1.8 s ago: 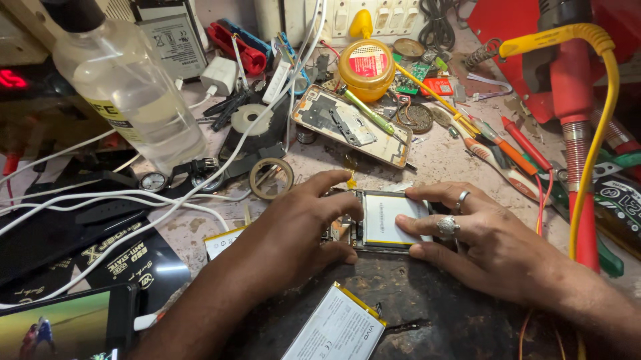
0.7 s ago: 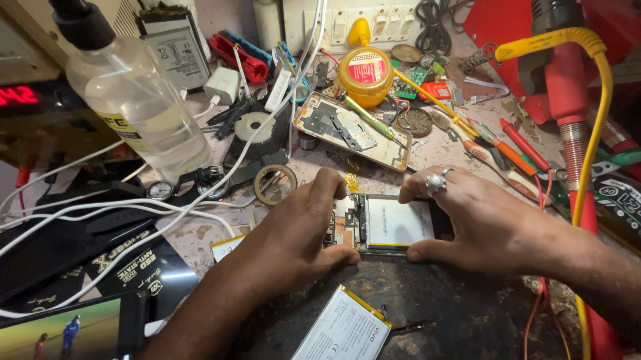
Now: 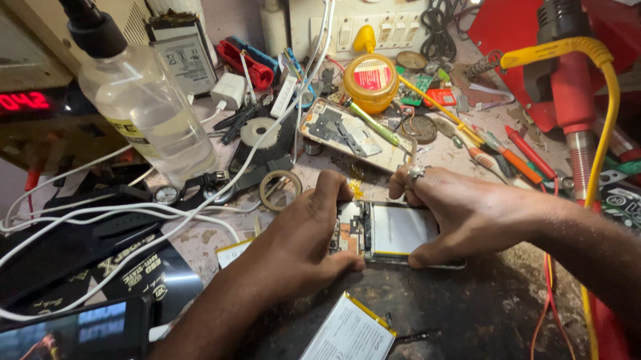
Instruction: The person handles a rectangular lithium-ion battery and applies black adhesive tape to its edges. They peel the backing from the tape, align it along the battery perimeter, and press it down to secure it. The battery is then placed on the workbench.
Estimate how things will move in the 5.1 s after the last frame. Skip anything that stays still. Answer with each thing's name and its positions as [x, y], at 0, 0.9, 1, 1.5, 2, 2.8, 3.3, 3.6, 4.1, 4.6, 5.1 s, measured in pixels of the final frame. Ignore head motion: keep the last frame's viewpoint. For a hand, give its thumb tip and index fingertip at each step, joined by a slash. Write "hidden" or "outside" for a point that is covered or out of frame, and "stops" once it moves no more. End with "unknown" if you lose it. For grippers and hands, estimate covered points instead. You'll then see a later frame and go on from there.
black-edged silver lithium-ion battery: [403, 230] [428, 210] [423, 207] [424, 204] [393, 179] [387, 212] [388, 213] [383, 201] [381, 204] [382, 205] [397, 212]
opened phone chassis with orange flex cables: [361, 232] [427, 230] stops
left hand: [364, 268]/[341, 195] [381, 202]/[392, 197] [381, 198]/[393, 195] [387, 192]/[393, 195] [393, 177]/[391, 177] [397, 194]/[398, 189] [402, 199]/[405, 193] [396, 177]/[393, 171] [406, 196]/[406, 194] [406, 200]/[404, 199] [423, 208]/[413, 211]
right hand: [410, 263]/[390, 196] [433, 197]/[414, 188] [428, 197]/[415, 187] [426, 195]/[411, 182] [424, 187]/[416, 172] [420, 189]/[413, 186] [425, 189]/[417, 187] [432, 189]/[420, 180] [428, 180]/[417, 179] [427, 187]/[417, 189] [428, 190]/[421, 190]

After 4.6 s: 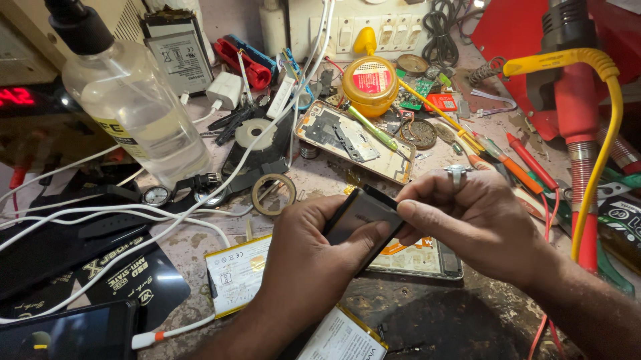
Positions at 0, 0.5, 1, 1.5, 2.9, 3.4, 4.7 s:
black-edged silver lithium-ion battery: [363, 228] [381, 236] [379, 241] [381, 234] [389, 240] [384, 235] [375, 235]
left hand: [384, 231]/[382, 227] [403, 240]/[393, 241] [403, 254]/[385, 253] [379, 243]/[384, 220] [375, 247]/[369, 241] [403, 247]/[390, 227] [390, 205]/[377, 232]
right hand: [410, 213]/[400, 213] [412, 216]/[405, 215] [412, 231]/[403, 220] [410, 241]/[403, 212] [411, 241]/[407, 226] [453, 206]/[420, 184] [418, 218]/[403, 216]

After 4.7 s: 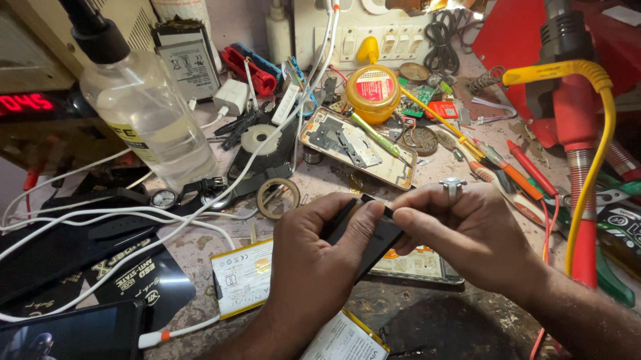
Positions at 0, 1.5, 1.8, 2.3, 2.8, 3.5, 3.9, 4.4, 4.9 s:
black-edged silver lithium-ion battery: [365, 235] [371, 236] [376, 242] [383, 251] [382, 251] [403, 238] stops
left hand: [377, 207]/[366, 232] [382, 215]/[382, 211] [385, 228]/[385, 222] [384, 226]/[385, 224] [383, 228]/[387, 225] [377, 222]/[379, 218] [378, 222]/[378, 227] [372, 217]/[372, 219] [372, 230]/[375, 233]
right hand: [405, 220]/[392, 218] [406, 219]/[398, 209] [409, 229]/[402, 216] stops

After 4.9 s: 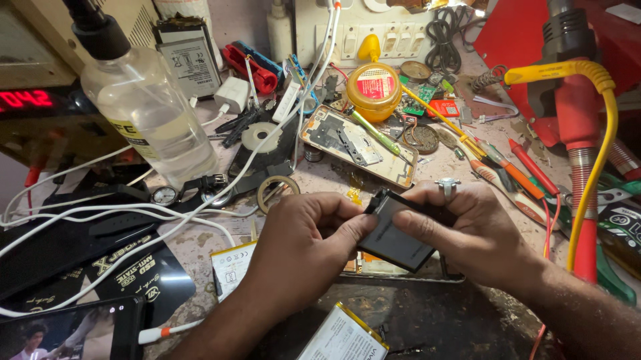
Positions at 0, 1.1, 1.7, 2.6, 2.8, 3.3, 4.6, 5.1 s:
black-edged silver lithium-ion battery: [397, 231] [388, 208] [392, 216] [317, 147] [335, 172] [259, 173] [356, 262] [369, 256]
opened phone chassis with orange flex cables: [386, 268] [386, 268] [386, 268] [414, 245] [404, 259] [404, 259] [476, 271] [476, 261]
left hand: [368, 222]/[371, 227] [390, 231]/[389, 219] [396, 241]/[389, 240] [321, 147]/[316, 142] [343, 174]/[338, 160] [242, 149]/[256, 138] [354, 262]/[334, 213] [277, 214]/[253, 176]
right hand: [402, 223]/[389, 222] [410, 219]/[403, 216] [415, 244]/[404, 232] [419, 290]/[414, 223] [424, 293]/[411, 230] [499, 144]/[498, 137] [494, 297]/[452, 228] [415, 226]/[406, 191]

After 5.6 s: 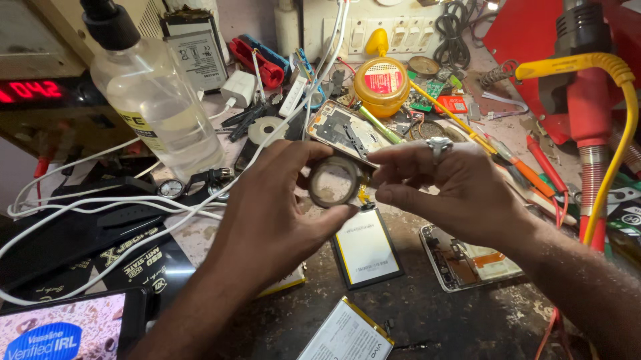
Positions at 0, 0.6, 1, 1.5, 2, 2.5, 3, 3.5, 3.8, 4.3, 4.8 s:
roll of black tape: [335, 183] [369, 173] [371, 169] [364, 176] [367, 193] [384, 218] [397, 226] [394, 221] [398, 225] [397, 222] [388, 217]
strip of black tape: hidden hidden hidden hidden hidden [407, 188] [421, 188] [422, 186] [423, 184] [411, 189] [387, 171]
left hand: [345, 214]/[323, 158] [375, 209]/[370, 139] [380, 201]/[374, 135] [380, 213]/[366, 146] [391, 219]/[370, 166] [417, 233]/[387, 188] [430, 247]/[401, 212] [429, 236]/[420, 187] [431, 242]/[417, 188] [419, 234]/[428, 175] [409, 220]/[399, 154]
right hand: [384, 195]/[373, 162] [404, 186]/[395, 162] [404, 186]/[401, 167] [395, 194]/[406, 179] [398, 189]/[407, 179] [429, 180]/[459, 120] [444, 164]/[461, 105] [449, 165]/[475, 107] [440, 164]/[451, 120] [435, 168]/[436, 143] [446, 215]/[437, 198]

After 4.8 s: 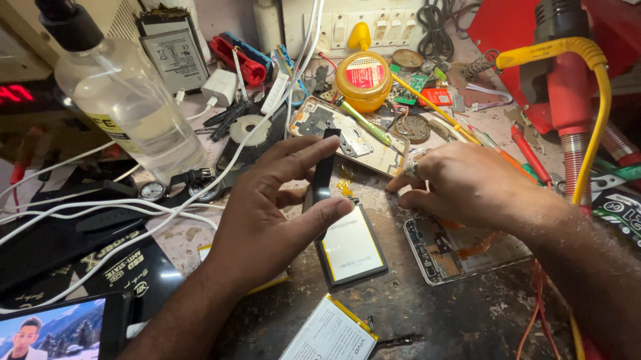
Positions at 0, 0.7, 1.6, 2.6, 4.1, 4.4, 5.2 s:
black-edged silver lithium-ion battery: [351, 243] [351, 243] [351, 243] [351, 243] [351, 243] [351, 243] [329, 239]
roll of black tape: [317, 207] [313, 208] [332, 200] [318, 216] [315, 223] [294, 223] hidden
strip of black tape: [325, 162] [319, 161] [332, 152] [339, 167] [322, 128] [320, 144] hidden
small razor blade: [401, 192] [393, 199] [333, 181] [337, 183] hidden [394, 197] hidden
left hand: [346, 209]/[338, 145] [341, 218]/[328, 137] [352, 225]/[338, 133] [351, 231]/[343, 149] [339, 241]/[314, 100] [331, 235]/[294, 84] [282, 198]/[250, 95]
right hand: [399, 204]/[393, 188] [395, 207]/[391, 195] [355, 183]/[352, 173] [349, 212]/[335, 194] [378, 154]/[377, 142] [397, 192]/[403, 181] [347, 275]/[324, 213]

